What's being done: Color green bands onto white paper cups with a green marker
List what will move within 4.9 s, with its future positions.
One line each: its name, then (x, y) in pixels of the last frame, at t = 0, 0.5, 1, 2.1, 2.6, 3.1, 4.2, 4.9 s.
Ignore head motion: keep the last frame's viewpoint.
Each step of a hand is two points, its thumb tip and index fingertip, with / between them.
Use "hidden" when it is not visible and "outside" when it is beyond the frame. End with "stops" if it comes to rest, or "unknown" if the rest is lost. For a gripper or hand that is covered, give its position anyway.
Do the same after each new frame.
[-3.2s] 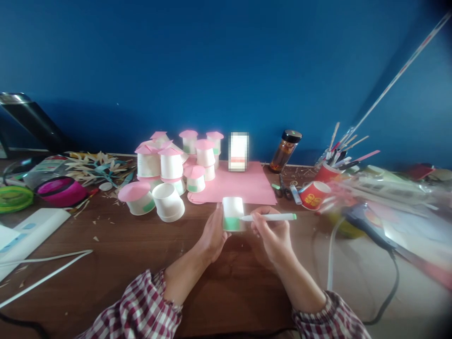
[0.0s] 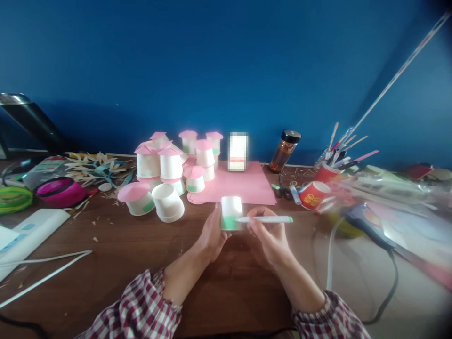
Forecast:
green marker with white barrel: (266, 219) (266, 221) (265, 221) (274, 215) (278, 215) (277, 222) (271, 223) (272, 219)
right hand: (251, 217)/(251, 221) (249, 219)/(251, 224) (250, 217)/(251, 222) (261, 210)/(257, 212) (265, 210)/(262, 208) (259, 214)/(258, 212) (253, 217)/(253, 210) (254, 215)/(254, 212)

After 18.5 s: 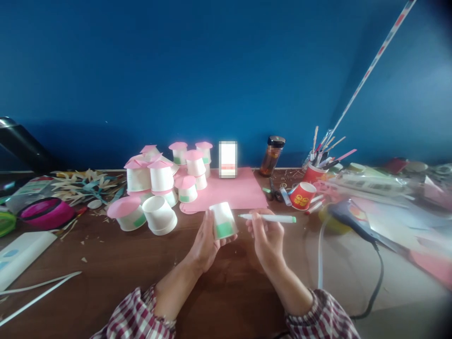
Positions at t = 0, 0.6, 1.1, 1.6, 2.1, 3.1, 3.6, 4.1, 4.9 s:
green marker with white barrel: (268, 218) (267, 221) (261, 225) (259, 229) (242, 256) (249, 255) (258, 229) stops
left hand: (211, 209)/(227, 211) (222, 215)/(234, 214) (223, 218)/(234, 215) (225, 219)/(234, 219) (220, 217)/(225, 224) (219, 213)/(226, 219) (220, 216)/(230, 217) stops
right hand: (254, 212)/(251, 218) (251, 218)/(248, 216) (245, 223)/(242, 217) (243, 224)/(239, 220) (232, 244)/(224, 233) (233, 242)/(229, 236) (243, 226)/(240, 220) stops

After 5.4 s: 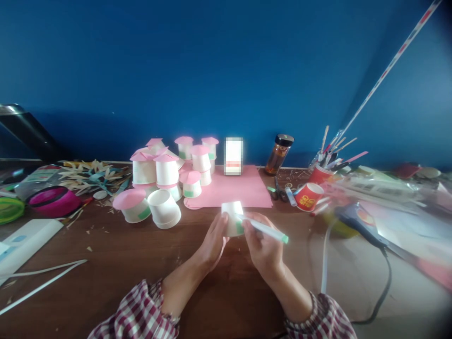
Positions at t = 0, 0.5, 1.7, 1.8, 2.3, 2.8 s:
green marker with white barrel: (263, 228) (254, 247) (261, 236) stops
right hand: (247, 222)/(244, 218) (241, 234)/(237, 226) (245, 226)/(242, 221) stops

